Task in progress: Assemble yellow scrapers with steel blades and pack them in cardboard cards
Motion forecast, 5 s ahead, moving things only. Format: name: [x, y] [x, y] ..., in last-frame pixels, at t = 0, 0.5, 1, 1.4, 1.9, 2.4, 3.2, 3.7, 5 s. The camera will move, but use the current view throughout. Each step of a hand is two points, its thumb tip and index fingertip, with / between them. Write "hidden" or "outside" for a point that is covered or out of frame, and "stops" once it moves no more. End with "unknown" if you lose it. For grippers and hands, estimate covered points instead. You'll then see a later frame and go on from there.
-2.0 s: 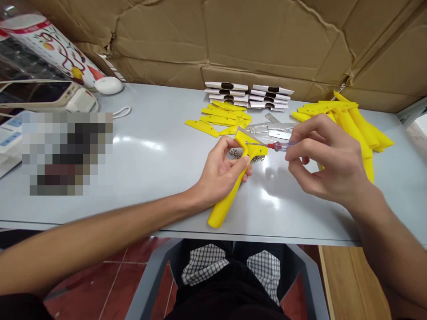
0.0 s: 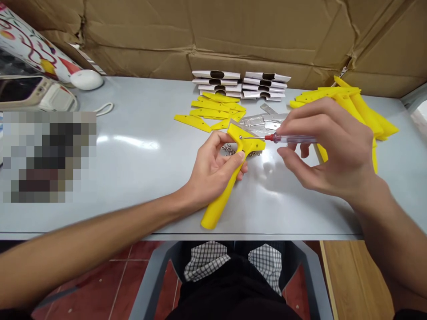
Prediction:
right hand: [287, 143]/[280, 149] [284, 144]/[284, 153] [280, 147]/[290, 143] [282, 146]/[291, 138] [283, 146]/[295, 141] [280, 144]/[293, 140] [283, 142]/[294, 139] [288, 136]/[297, 143] [282, 141]/[297, 142]

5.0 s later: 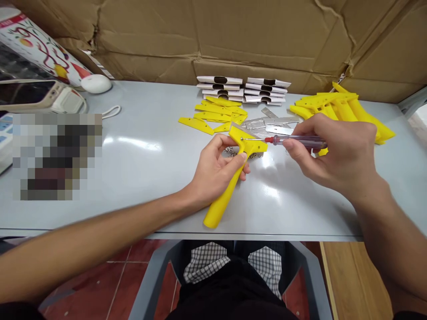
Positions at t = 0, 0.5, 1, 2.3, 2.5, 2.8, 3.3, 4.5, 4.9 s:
left hand: [249, 153]/[237, 148] [249, 154]/[238, 148] [248, 154]/[238, 148] [250, 156]/[236, 149] [249, 155]/[237, 148] [249, 155]/[236, 149] [248, 155]/[236, 149] [250, 152]/[246, 146] [251, 155]/[245, 147]
right hand: [282, 144]/[296, 145] [289, 145]/[282, 154] [285, 140]/[288, 143] [279, 147]/[288, 147] [281, 148]/[289, 146] [282, 144]/[291, 144] [282, 142]/[290, 145] [285, 146]/[287, 149] [289, 149]/[282, 149]

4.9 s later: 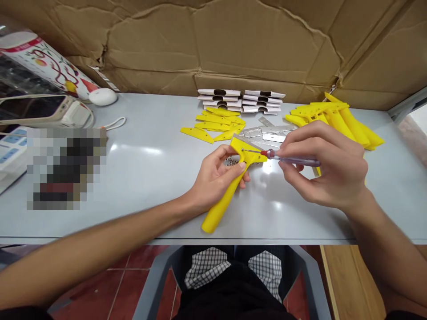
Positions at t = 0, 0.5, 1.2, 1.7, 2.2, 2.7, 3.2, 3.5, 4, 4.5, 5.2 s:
yellow scraper with steel blade: [234, 181] [235, 180] [233, 183] [232, 183] [230, 181] [230, 177] [211, 152] [213, 152] [213, 150] [213, 158] [222, 178]
purple-handled screwdriver: [279, 156] [280, 156] [282, 155] [280, 154] [277, 154] [271, 161] [276, 153] [277, 156] [283, 152] hidden hidden
left hand: [249, 163]/[243, 155] [247, 162]/[240, 156] [247, 164]/[237, 158] [247, 164]/[237, 158] [245, 163]/[233, 155] [245, 160]/[238, 152] [227, 130]/[220, 126] [227, 129]/[223, 123] [224, 128]/[221, 115] [242, 143]/[230, 143] [245, 157]/[242, 167]
right hand: [282, 160]/[276, 160] [276, 155]/[285, 157] [281, 158]/[283, 157] [275, 158]/[281, 156] [274, 157]/[278, 157] [277, 165]/[264, 158] [279, 157]/[266, 153] [280, 157]/[276, 157] [285, 153]/[284, 153] [263, 158]/[261, 163] [267, 160]/[265, 167]

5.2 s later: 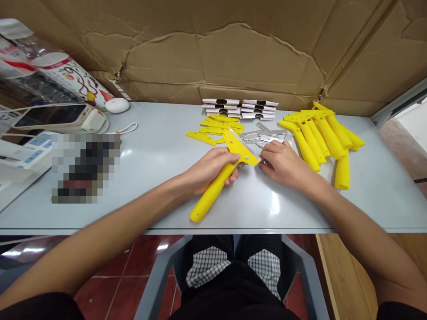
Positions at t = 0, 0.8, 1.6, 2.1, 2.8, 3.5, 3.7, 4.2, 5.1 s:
yellow scraper with steel blade: [223, 174] [230, 192] [229, 192] [228, 192] [228, 191] [229, 191] [230, 190] [239, 182] [241, 180]
left hand: [243, 156]/[241, 165] [256, 181]/[251, 178] [255, 180]/[252, 177] [254, 178]/[251, 178] [253, 178]/[253, 176] [254, 178]/[253, 176] [251, 181]/[255, 175] [251, 186]/[262, 164] [252, 180]/[257, 159]
right hand: [263, 160]/[261, 166] [250, 164]/[249, 166] [249, 163]/[250, 167] [249, 162]/[249, 166] [260, 161]/[246, 165] [252, 163]/[247, 165] [251, 162]/[248, 165] [259, 152]/[255, 153] [264, 152]/[251, 153]

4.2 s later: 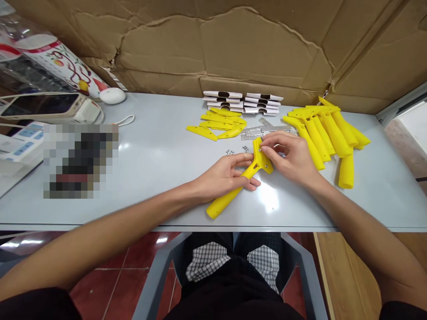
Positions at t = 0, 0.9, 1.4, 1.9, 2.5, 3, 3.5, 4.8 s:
yellow scraper with steel blade: [242, 179] [244, 177] [242, 168] [240, 164] [240, 161] [239, 161] [240, 163] [230, 166]
left hand: [254, 183]/[265, 161] [255, 177]/[260, 156] [252, 170]/[256, 145] [245, 168]/[250, 140] [242, 165]/[247, 142] [242, 167]/[248, 142] [241, 169]/[245, 142] [249, 166]/[245, 160]
right hand: [262, 149]/[259, 150] [268, 149]/[255, 150] [263, 147]/[261, 140] [259, 151]/[261, 142] [255, 154]/[271, 146] [254, 155]/[273, 147] [253, 155]/[273, 147] [260, 147]/[263, 143]

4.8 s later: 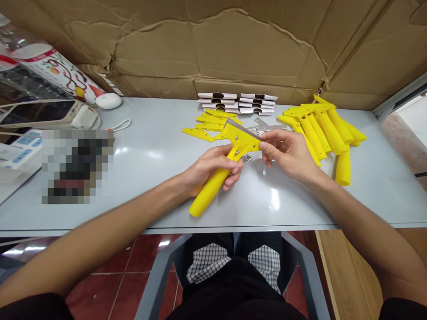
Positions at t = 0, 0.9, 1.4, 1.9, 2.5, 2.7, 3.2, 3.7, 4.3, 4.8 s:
yellow scraper with steel blade: [224, 167] [218, 163] [218, 163] [219, 163] [225, 175] [227, 177] stops
small steel screw: hidden hidden hidden [257, 144] [250, 149] stops
left hand: [243, 166]/[239, 160] [237, 156]/[224, 160] [238, 157]/[226, 161] [236, 156]/[225, 159] [243, 170]/[234, 170] [243, 173]/[236, 172] stops

